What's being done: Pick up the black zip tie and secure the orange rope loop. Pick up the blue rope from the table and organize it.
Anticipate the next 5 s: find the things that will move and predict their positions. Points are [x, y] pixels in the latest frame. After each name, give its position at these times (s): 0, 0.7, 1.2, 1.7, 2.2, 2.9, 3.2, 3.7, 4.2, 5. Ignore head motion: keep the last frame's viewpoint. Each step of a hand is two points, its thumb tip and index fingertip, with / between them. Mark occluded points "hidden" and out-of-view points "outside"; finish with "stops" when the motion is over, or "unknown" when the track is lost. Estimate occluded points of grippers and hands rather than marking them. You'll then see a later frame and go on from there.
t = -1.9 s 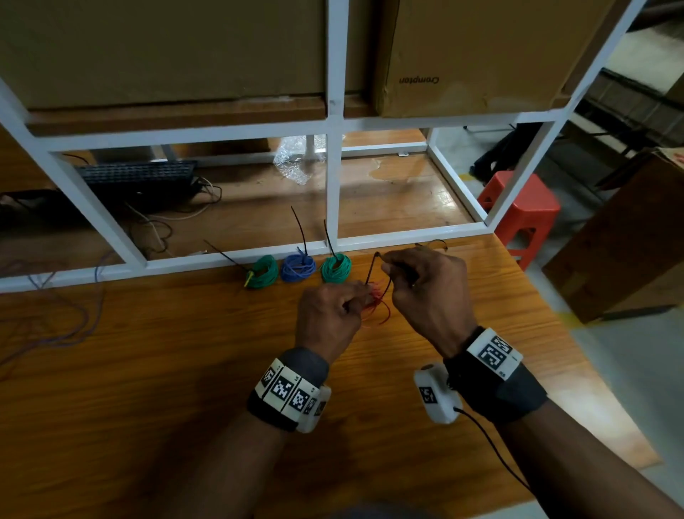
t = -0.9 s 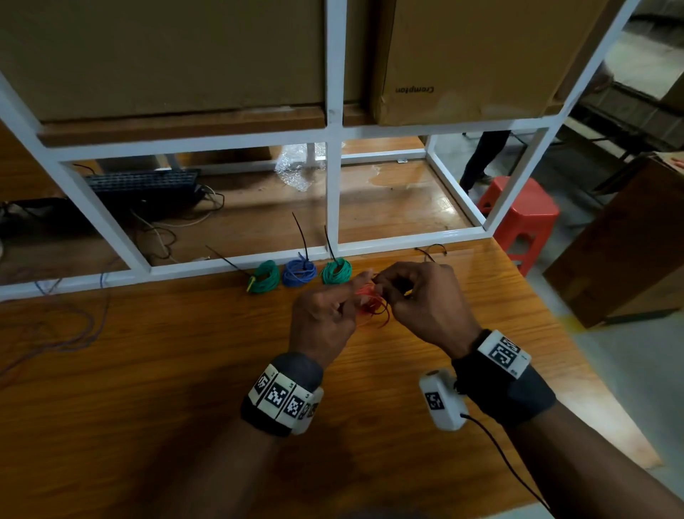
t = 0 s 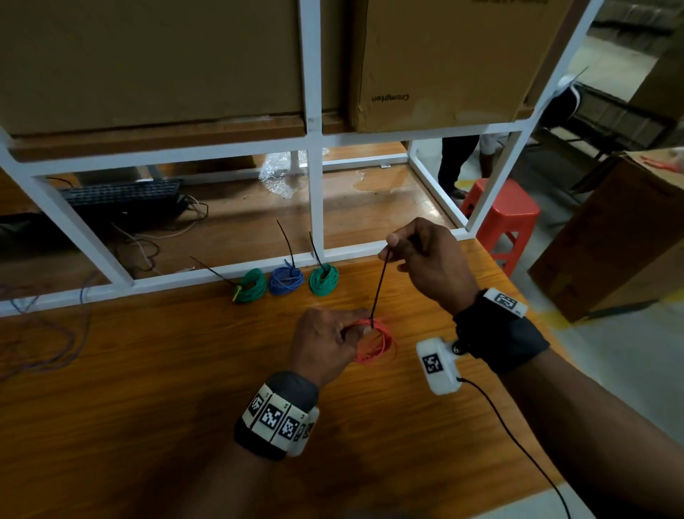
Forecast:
orange rope coil: [374, 340] [348, 352] [300, 310] [293, 305] stops
black zip tie: [379, 285] [325, 316] [271, 276] [260, 269] stops
long blue rope: [53, 348] [53, 348] [53, 348] [53, 348] [53, 348] outside outside outside outside outside
left hand: [369, 326]/[371, 309] [335, 339]/[330, 329] [276, 323]/[259, 313] [232, 368]/[228, 360] [7, 474]/[24, 464] [4, 374]/[27, 368] outside outside outside outside
right hand: [391, 231]/[395, 244] [379, 257]/[380, 254] [316, 305]/[310, 312] [310, 303]/[313, 322] [142, 383]/[166, 399] [47, 395]/[29, 409] [21, 355]/[36, 298] outside [6, 362]/[53, 356] outside

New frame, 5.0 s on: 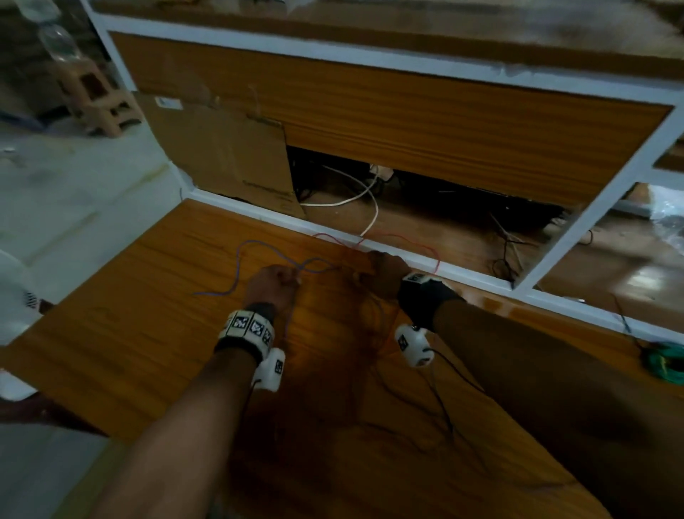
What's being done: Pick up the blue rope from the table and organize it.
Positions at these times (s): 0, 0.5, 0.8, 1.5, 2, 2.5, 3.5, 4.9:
long blue rope: [318, 268] [351, 261] [375, 249] [484, 300] [506, 492] outside outside [653, 509]
left hand: [302, 281]/[298, 286] [332, 273]/[326, 266] [347, 276]/[346, 263] [529, 489]/[516, 420] outside outside [644, 451]/[673, 458] [617, 506]/outside
right hand: [354, 274]/[361, 265] [397, 257]/[390, 262] [467, 246]/[457, 257] [576, 384]/[586, 412] outside outside outside outside

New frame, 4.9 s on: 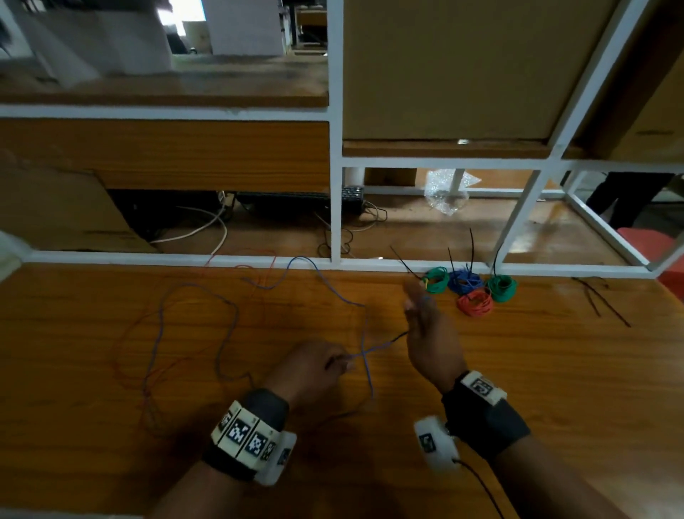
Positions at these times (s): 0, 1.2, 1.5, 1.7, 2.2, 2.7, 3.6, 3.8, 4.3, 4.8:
long blue rope: [366, 352] [349, 276] [345, 307] [327, 323] [362, 228] [380, 280] [418, 229] [413, 250] [381, 336] [406, 301]
left hand: [351, 360]/[337, 377] [313, 328]/[318, 330] [300, 306]/[299, 302] [327, 283]/[327, 277] [350, 257]/[354, 263] [349, 282]/[348, 283] [383, 288]/[390, 290] [358, 306]/[349, 320] [346, 255]/[347, 255] [370, 261]/[372, 263]
right hand: [405, 307]/[396, 291] [333, 285]/[324, 288] [336, 314]/[341, 335] [320, 335]/[314, 355] [377, 202]/[358, 191] [364, 283]/[372, 310] [409, 217]/[384, 218] [391, 253]/[389, 271] [363, 331]/[374, 360] [391, 293]/[369, 291]

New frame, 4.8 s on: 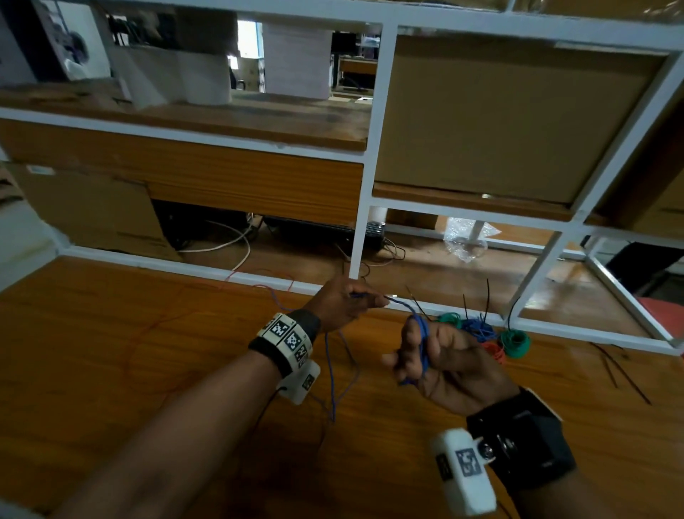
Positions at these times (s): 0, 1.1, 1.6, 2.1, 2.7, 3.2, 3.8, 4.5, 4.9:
long blue rope: [421, 342] [377, 385] [417, 337] [429, 304] [408, 305] [393, 350] [387, 347] [401, 300] [404, 359]
left hand: [390, 298]/[391, 301] [376, 307]/[377, 306] [370, 301]/[375, 305] [366, 351]/[368, 361] [371, 346]/[373, 352] [376, 313]/[380, 307] [388, 315]/[401, 307] [380, 333]/[385, 336] [331, 327]/[336, 327]
right hand: [409, 333]/[389, 328] [368, 380]/[369, 412] [416, 314]/[395, 311] [410, 301]/[394, 315] [386, 312]/[389, 331] [381, 332]/[370, 356] [389, 324]/[370, 333] [384, 312]/[389, 318] [388, 355]/[401, 386]

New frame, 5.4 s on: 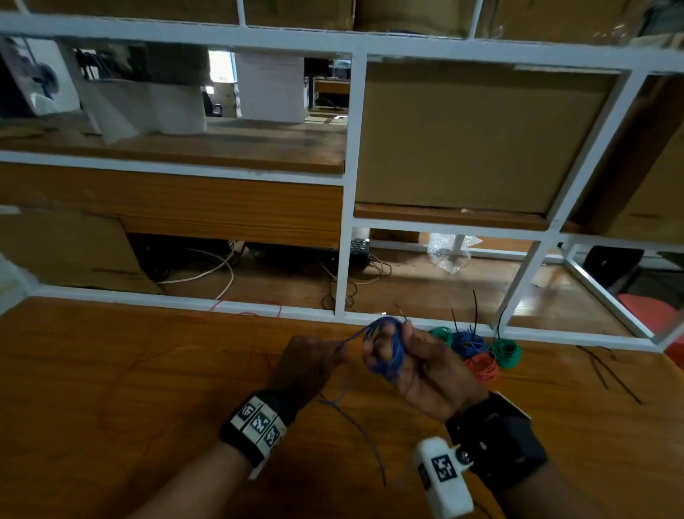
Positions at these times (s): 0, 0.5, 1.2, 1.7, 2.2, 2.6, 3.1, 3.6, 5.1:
long blue rope: [387, 347] [387, 322] [376, 381] [413, 296] [384, 337] [380, 338] [403, 287] [406, 308] [411, 275]
left hand: [350, 348]/[348, 354] [365, 365]/[367, 363] [355, 344]/[348, 348] [368, 406]/[358, 380] [371, 329]/[381, 301] [383, 318]/[383, 318] [381, 334]/[379, 344] [344, 353]/[343, 358] [373, 311]/[380, 318]
right hand: [397, 322]/[376, 330] [370, 338]/[374, 345] [369, 349]/[352, 374] [435, 278]/[416, 272] [390, 305]/[379, 311] [390, 310]/[372, 316] [415, 271]/[398, 273] [392, 338]/[393, 337] [391, 289]/[395, 300]

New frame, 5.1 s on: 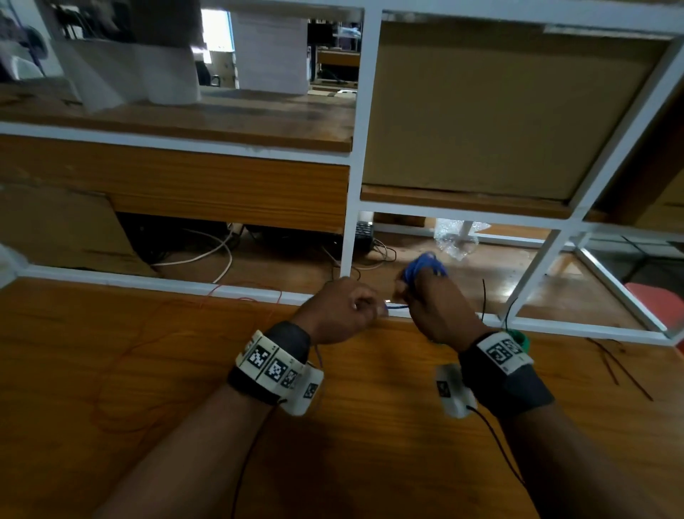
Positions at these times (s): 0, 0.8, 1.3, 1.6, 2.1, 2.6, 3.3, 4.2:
long blue rope: [423, 266] [453, 305] [455, 342] [430, 406] [448, 364] [472, 356] [444, 402] [468, 420]
left hand: [381, 304]/[388, 311] [406, 323]/[418, 333] [401, 360]/[404, 362] [411, 369]/[413, 350] [426, 363]/[433, 359] [411, 377]/[417, 373] [420, 357]/[428, 365] [461, 399]/[463, 417]
right hand: [401, 280]/[404, 293] [490, 278]/[465, 272] [430, 351]/[445, 377] [410, 402]/[415, 436] [466, 349]/[445, 352] [441, 359]/[442, 386] [465, 391]/[442, 391] [489, 404]/[485, 426]

